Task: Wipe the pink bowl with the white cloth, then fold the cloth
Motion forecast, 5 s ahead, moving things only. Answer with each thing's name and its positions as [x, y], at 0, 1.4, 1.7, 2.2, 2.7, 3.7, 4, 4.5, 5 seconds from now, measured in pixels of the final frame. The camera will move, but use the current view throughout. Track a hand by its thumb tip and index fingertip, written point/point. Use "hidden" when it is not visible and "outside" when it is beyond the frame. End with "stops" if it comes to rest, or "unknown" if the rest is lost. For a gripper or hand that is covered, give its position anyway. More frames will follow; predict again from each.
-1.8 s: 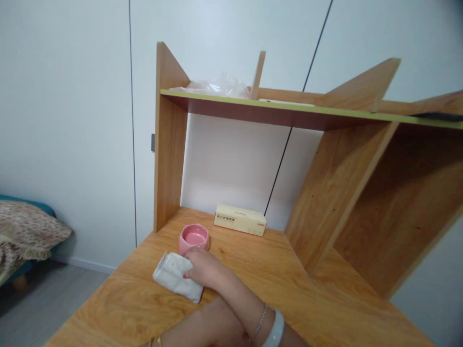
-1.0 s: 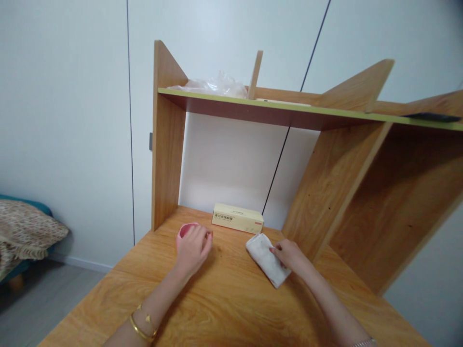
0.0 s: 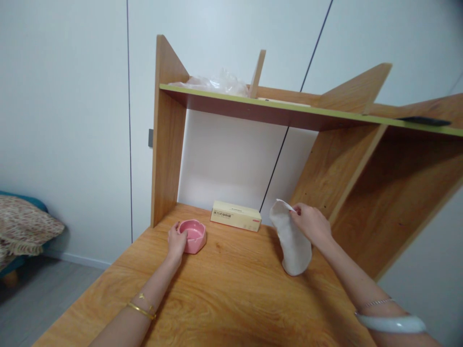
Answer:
pink bowl: hidden [224, 259] [227, 264] [234, 260] [240, 247] [239, 255] [245, 248] [239, 253] [245, 247]
white cloth: [292, 239] [271, 280] [270, 279] [273, 282] [274, 283] stops
right hand: [292, 212]/[290, 214] [236, 246]/[231, 252] [237, 255]/[241, 246] [243, 256]/[238, 249] [249, 252]/[244, 252] [244, 252]/[241, 248] [249, 250]/[244, 245] [245, 249]/[244, 248] [248, 248]/[242, 245]

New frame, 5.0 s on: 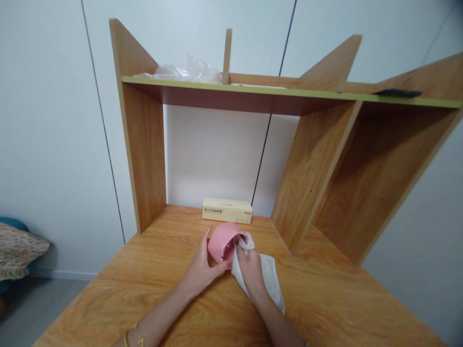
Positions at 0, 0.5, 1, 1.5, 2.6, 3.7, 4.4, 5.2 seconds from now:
pink bowl: [224, 244] [221, 251] [222, 248] [223, 244] [222, 247] [223, 243] [218, 250] [218, 255]
white cloth: [268, 276] [270, 277] [268, 277] [267, 278] [247, 285] [239, 277] [239, 280] [244, 283]

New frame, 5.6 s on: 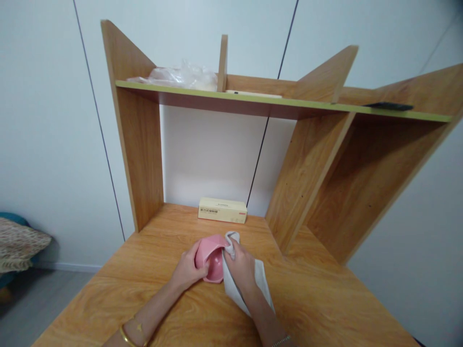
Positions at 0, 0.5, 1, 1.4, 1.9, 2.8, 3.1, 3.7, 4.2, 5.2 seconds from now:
pink bowl: [211, 257] [214, 252] [216, 248] [215, 251] [213, 254] [217, 249] [217, 247] [214, 257] [216, 249] [217, 248]
left hand: [206, 263]/[206, 241] [213, 259]/[205, 234] [219, 262]/[210, 237] [212, 261]/[208, 240] [207, 259]/[206, 239] [217, 264]/[205, 232] [219, 264]/[212, 242] [212, 265]/[210, 239] [217, 265]/[209, 240] [220, 269]/[211, 241]

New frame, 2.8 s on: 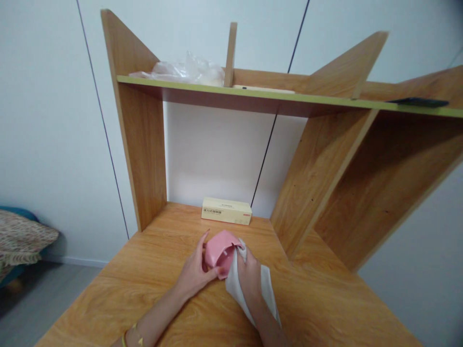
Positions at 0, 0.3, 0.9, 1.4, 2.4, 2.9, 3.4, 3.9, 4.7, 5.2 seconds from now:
pink bowl: [221, 253] [221, 251] [218, 261] [220, 253] [221, 252] [217, 260] [220, 252] [216, 263] [219, 255] [216, 265]
left hand: [221, 270]/[209, 235] [223, 269]/[215, 246] [216, 270]/[214, 243] [221, 270]/[213, 243] [224, 275]/[215, 244] [216, 273]/[214, 243] [221, 270]/[210, 236] [214, 270]/[213, 243] stops

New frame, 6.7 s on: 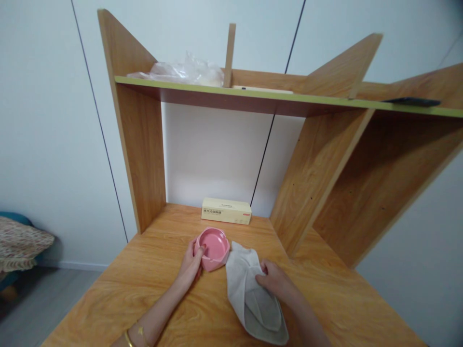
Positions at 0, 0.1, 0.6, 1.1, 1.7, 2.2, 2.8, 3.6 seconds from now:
pink bowl: [213, 248] [213, 247] [209, 246] [249, 242] [268, 253] stops
white cloth: [252, 296] [248, 297] [219, 299] [219, 299] [219, 299] [219, 299] [219, 297] [213, 286]
left hand: [204, 245]/[203, 239] [203, 245]/[202, 240] [200, 243]/[202, 239] [211, 252]/[215, 248] [212, 256]/[217, 258] [206, 257]/[209, 252] [206, 260]/[208, 260] [219, 265]/[219, 269]
right hand: [262, 278]/[260, 277] [257, 282]/[254, 280] [225, 244]/[229, 232] [264, 244]/[259, 239] [283, 247]/[288, 242] [242, 265]/[241, 278] [239, 267]/[235, 274] [238, 273]/[233, 272]

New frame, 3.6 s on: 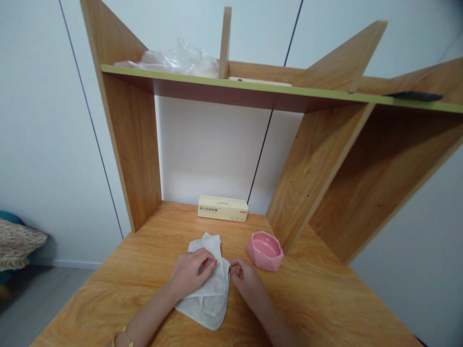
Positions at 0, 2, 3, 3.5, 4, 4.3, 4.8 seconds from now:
white cloth: [207, 285] [199, 280] [195, 283] [193, 286] [196, 286] [199, 286] [203, 287]
right hand: [233, 270]/[229, 270] [243, 260]/[240, 257] [217, 298]/[217, 303] [219, 290]/[222, 296] [250, 293]/[243, 271] [245, 289]/[248, 262] [249, 306]/[234, 294]

